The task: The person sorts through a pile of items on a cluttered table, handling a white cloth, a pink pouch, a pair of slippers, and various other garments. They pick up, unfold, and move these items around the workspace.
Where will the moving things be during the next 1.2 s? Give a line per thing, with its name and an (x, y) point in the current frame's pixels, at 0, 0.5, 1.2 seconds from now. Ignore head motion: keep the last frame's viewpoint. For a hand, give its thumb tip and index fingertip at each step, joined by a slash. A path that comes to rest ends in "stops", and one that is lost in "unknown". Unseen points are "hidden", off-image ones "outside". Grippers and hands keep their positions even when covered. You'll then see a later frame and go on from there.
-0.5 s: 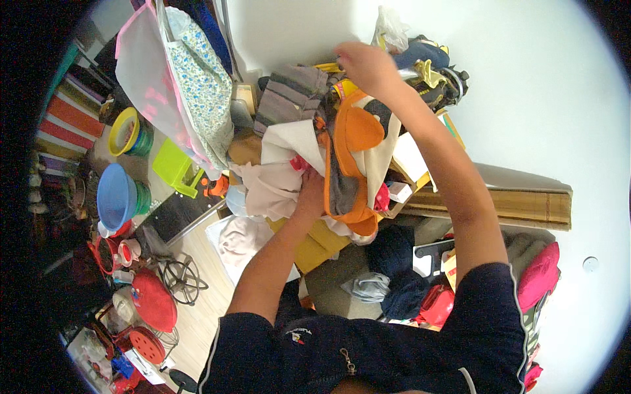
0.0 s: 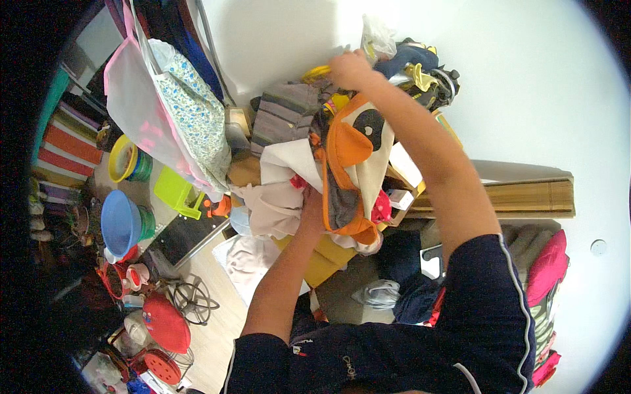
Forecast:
coiled yellow cable: (318, 73) (396, 54) (528, 92)
right hand: (333, 74)/(336, 69) outside unknown

